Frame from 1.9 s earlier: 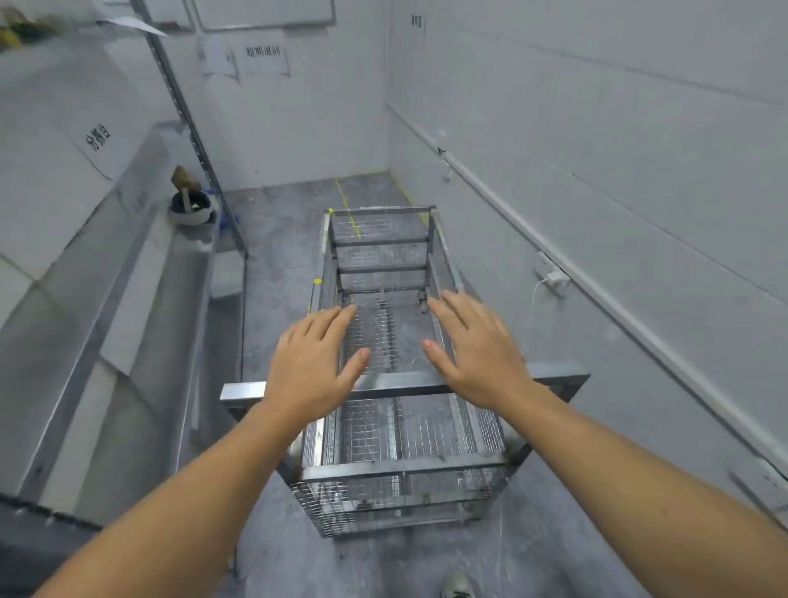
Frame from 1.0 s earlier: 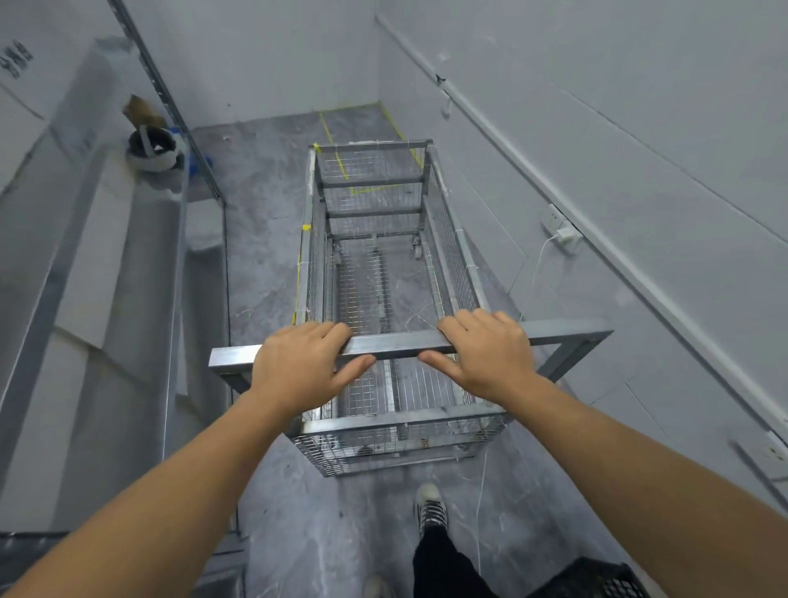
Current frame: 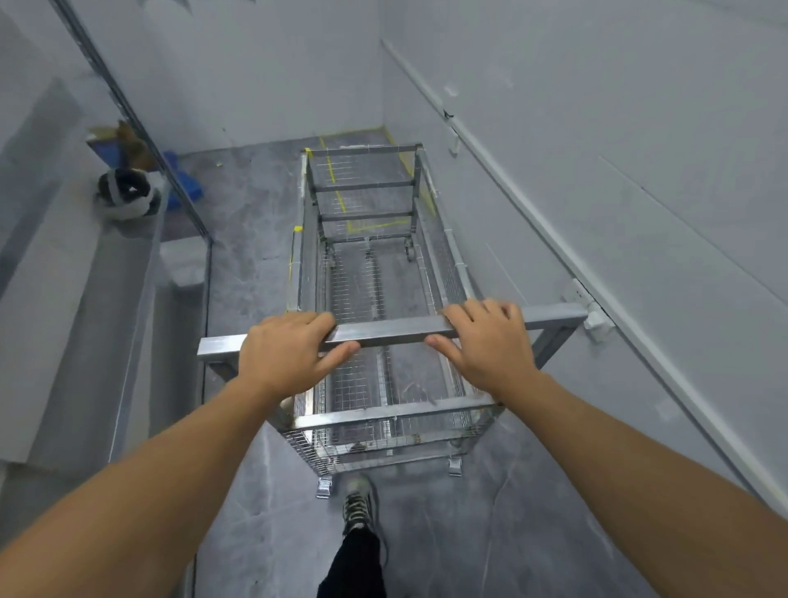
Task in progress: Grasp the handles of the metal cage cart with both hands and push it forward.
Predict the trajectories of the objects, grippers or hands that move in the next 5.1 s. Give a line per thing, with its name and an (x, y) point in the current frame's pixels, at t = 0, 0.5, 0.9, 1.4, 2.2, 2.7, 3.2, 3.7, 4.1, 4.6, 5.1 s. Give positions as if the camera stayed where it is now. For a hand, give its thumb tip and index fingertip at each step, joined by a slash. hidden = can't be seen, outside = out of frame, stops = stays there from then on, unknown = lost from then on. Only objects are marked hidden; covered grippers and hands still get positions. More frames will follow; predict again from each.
metal cage cart: (377, 308) (351, 197) (348, 144) (353, 89) (340, 40) (343, 20) (341, 11) (338, 11) (343, 10) stops
left hand: (356, 341)/(320, 342) (342, 220)/(317, 222) (336, 165)/(315, 165) (335, 106)/(317, 110) (340, 48)/(327, 54) (337, 30)/(324, 36) (335, 28)/(323, 28) stops
right hand: (431, 332)/(455, 320) (370, 220)/(399, 219) (360, 166)/(382, 165) (354, 110)/(370, 113) (356, 53)/(371, 58) (350, 35)/(363, 36) (348, 26)/(361, 29) stops

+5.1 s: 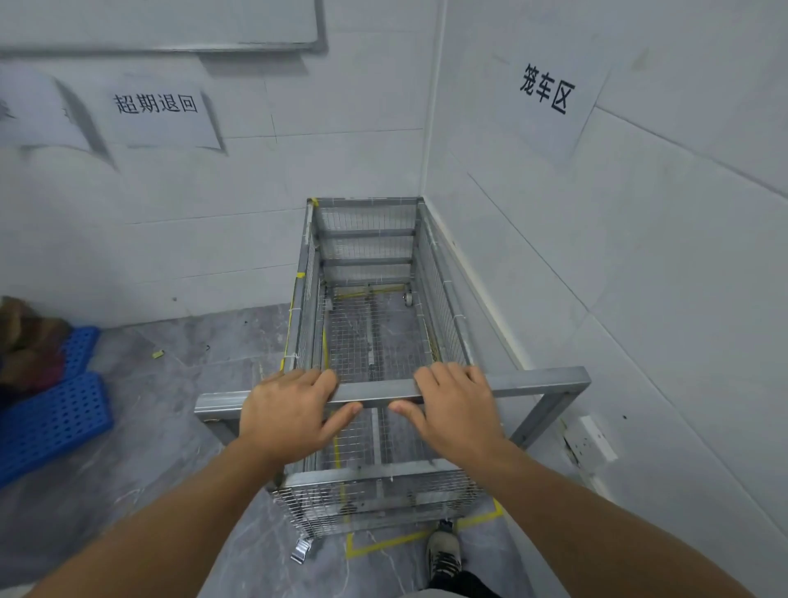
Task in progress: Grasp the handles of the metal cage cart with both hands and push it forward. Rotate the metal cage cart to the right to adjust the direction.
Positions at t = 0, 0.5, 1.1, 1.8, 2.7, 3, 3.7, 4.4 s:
metal cage cart: (374, 358) (372, 366) (379, 361) (356, 368) (352, 365) (355, 365) (354, 358) (315, 367)
left hand: (358, 401)/(323, 400) (373, 396)/(338, 395) (359, 399)/(325, 395) (357, 401)/(324, 394) (355, 400)/(321, 395) (356, 399)/(324, 395) (351, 399)/(316, 398) (340, 407)/(329, 392)
right hand: (395, 396)/(426, 388) (408, 393)/(440, 379) (396, 395)/(430, 382) (387, 397)/(417, 382) stops

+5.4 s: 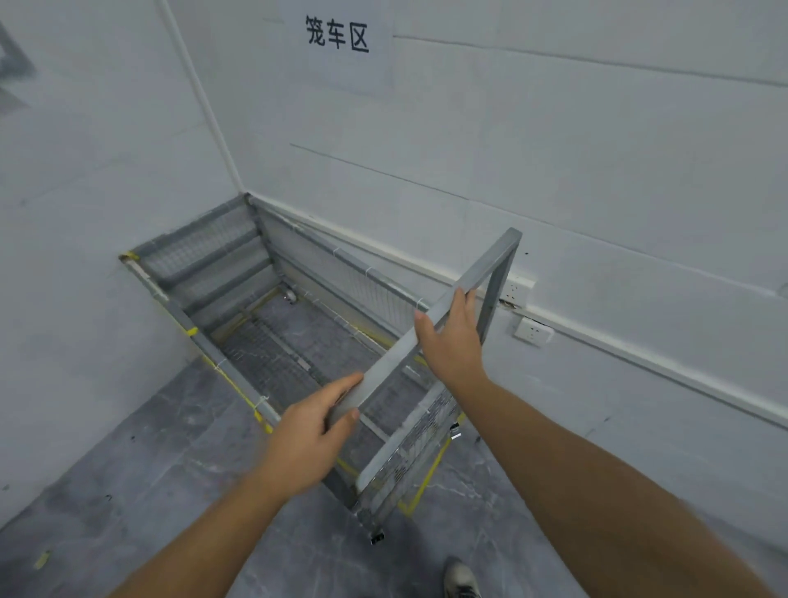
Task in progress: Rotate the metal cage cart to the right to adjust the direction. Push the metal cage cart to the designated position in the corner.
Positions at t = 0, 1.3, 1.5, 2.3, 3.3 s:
metal cage cart: (308, 345) (337, 289) (351, 288) (363, 289) (424, 256)
left hand: (357, 407)/(361, 373) (421, 316)/(419, 294) (423, 317)/(419, 294) (437, 308)/(428, 285) (427, 311)/(418, 308)
right hand: (420, 310)/(460, 285) (455, 242)/(478, 227) (455, 243)/(477, 227) (451, 246)/(454, 245) (464, 252)/(467, 232)

